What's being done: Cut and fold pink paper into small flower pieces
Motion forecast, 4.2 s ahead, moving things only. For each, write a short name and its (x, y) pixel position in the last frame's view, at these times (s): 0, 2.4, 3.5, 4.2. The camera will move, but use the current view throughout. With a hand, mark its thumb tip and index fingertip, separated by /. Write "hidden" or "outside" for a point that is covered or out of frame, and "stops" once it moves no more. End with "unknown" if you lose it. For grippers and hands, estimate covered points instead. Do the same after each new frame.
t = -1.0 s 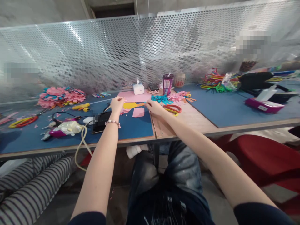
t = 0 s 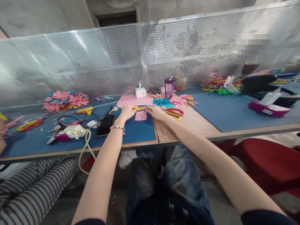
pink paper square: (141, 116) (143, 107) (145, 104) (145, 107)
left hand: (136, 109)/(137, 110) (142, 107)/(143, 104) (144, 103)/(146, 104) (148, 109)/(149, 108)
right hand: (146, 111)/(145, 108) (149, 102)/(148, 99) (148, 109)/(143, 104) (147, 107)/(147, 108)

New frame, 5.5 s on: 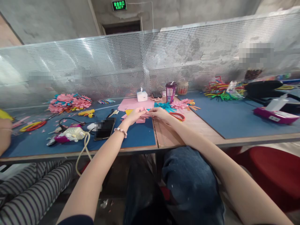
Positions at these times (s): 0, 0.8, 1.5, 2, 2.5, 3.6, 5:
pink paper square: (145, 112) (146, 109) (148, 106) (148, 106) (148, 106) (147, 107) (147, 109)

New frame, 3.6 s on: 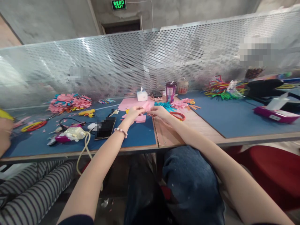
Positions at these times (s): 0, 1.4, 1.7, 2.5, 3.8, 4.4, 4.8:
left hand: (145, 110)/(145, 111) (146, 110)/(147, 110) (145, 108)/(145, 108) (146, 108)/(140, 103) (148, 111)/(149, 108) stops

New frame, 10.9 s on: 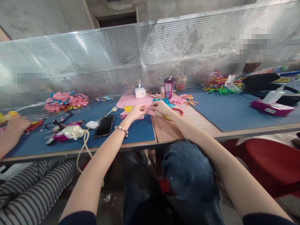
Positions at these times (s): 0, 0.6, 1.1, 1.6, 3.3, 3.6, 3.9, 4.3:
pink paper square: (148, 109) (148, 107) (146, 107) (141, 109) (153, 111) (154, 112) (157, 117) (143, 109)
red and yellow handled scissors: (175, 112) (175, 112) (175, 112) hidden (154, 104) (156, 108) (159, 112) (161, 101)
left hand: (149, 113)/(149, 107) (147, 109)/(146, 102) (147, 107)/(146, 106) (145, 107)/(144, 108) (148, 114)/(150, 112) (150, 115)/(151, 113) (153, 118)/(154, 116) (146, 108)/(145, 107)
right hand: (148, 108)/(150, 109) (149, 104)/(152, 107) (149, 103)/(149, 101) unknown

